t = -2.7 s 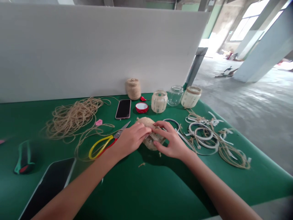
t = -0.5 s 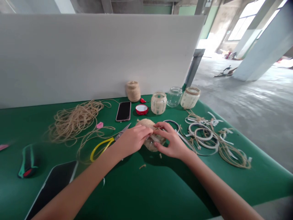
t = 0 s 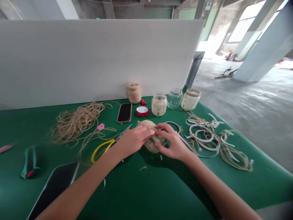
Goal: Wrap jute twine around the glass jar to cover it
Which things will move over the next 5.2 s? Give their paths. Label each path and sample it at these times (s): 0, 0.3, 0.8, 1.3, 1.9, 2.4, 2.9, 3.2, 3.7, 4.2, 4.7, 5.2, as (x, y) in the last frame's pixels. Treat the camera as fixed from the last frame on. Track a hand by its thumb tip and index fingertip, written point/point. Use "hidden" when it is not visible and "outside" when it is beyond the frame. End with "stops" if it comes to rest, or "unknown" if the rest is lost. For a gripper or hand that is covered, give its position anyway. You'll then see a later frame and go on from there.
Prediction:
left hand: (149, 137)/(154, 135) (149, 136)/(154, 135) (149, 136)/(153, 135) (149, 136)/(155, 134) (149, 137)/(154, 136) (149, 136)/(152, 136) (147, 136)/(152, 134) (143, 145)/(143, 145) (142, 153)/(140, 153) (148, 136)/(148, 137) (146, 140)/(147, 141) (145, 142)/(154, 134)
right hand: (157, 145)/(152, 134) (157, 145)/(152, 134) (157, 145)/(152, 134) (157, 144)/(153, 133) (157, 145)/(152, 134) (157, 145)/(152, 133) (157, 146)/(152, 134) (157, 145)/(151, 131) (157, 145)/(151, 131) (157, 146)/(151, 132) (156, 146)/(150, 132) (159, 142)/(157, 124)

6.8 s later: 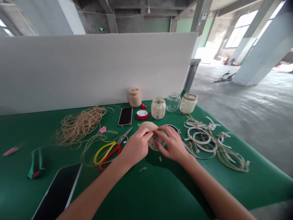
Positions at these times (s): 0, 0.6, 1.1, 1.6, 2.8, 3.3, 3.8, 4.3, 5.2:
short length of jute twine: (86, 149) (86, 149) hidden hidden (144, 135) outside (107, 186) (160, 161) (116, 111)
left hand: (147, 138)/(156, 134) (147, 136)/(158, 132) (114, 127)/(114, 121) unknown
right hand: (158, 143)/(154, 132) (155, 145)/(155, 130) (159, 140)/(159, 126) (158, 143)/(157, 128) (198, 118)/(191, 121) (127, 160)/(117, 158) (160, 131)/(155, 136) (162, 111)/(156, 117) (163, 145)/(159, 142)

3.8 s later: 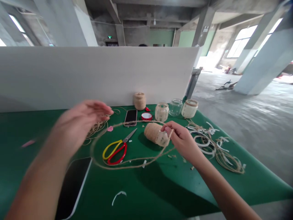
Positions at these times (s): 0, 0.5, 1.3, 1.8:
short length of jute twine: (124, 167) (165, 151) (127, 111) (131, 125)
right hand: (165, 129)/(161, 133) (168, 112)/(163, 117) (167, 143)/(162, 141) (164, 143)/(161, 142)

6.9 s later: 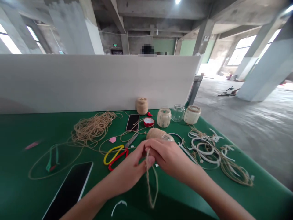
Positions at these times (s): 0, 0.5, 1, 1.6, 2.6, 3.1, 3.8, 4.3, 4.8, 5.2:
long jute twine strand from a loose pile: (149, 168) (137, 154) (146, 156) (154, 153) (159, 139) (161, 137) (162, 138) (162, 137) stops
left hand: (150, 155)/(152, 140) (119, 152)/(118, 161) (147, 158)/(151, 145) (153, 152)/(153, 156) (158, 136)/(159, 139) (161, 137)/(161, 139) (160, 138)/(162, 138) (161, 141)/(162, 140) (161, 140)/(162, 138) (161, 140)/(164, 135)
right hand: (151, 149)/(147, 151) (160, 158)/(158, 161) (147, 160)/(147, 159) (159, 152)/(154, 147) (167, 148)/(163, 137) (167, 147)/(162, 137) (167, 148)/(162, 138) (167, 148)/(164, 136) (165, 151)/(164, 133) (167, 152)/(165, 133)

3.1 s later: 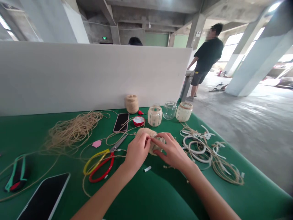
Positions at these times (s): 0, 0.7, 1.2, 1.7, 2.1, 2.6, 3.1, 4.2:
long jute twine strand from a loose pile: (150, 139) (151, 140) (152, 139) (152, 139) (153, 137) (148, 145) (146, 147) (144, 148)
left hand: (149, 139)/(150, 141) (149, 141)/(152, 139) (150, 144)/(151, 142) (150, 143)/(151, 139) (150, 143)/(153, 136) (144, 151)/(148, 142) (137, 154)/(147, 145) (142, 157)/(147, 144)
right hand: (157, 150)/(151, 139) (156, 151)/(151, 141) (156, 151)/(153, 138) (155, 154)/(153, 135) (157, 154)/(154, 134) (152, 156)/(153, 135) (150, 154)/(154, 135) (148, 155)/(159, 132)

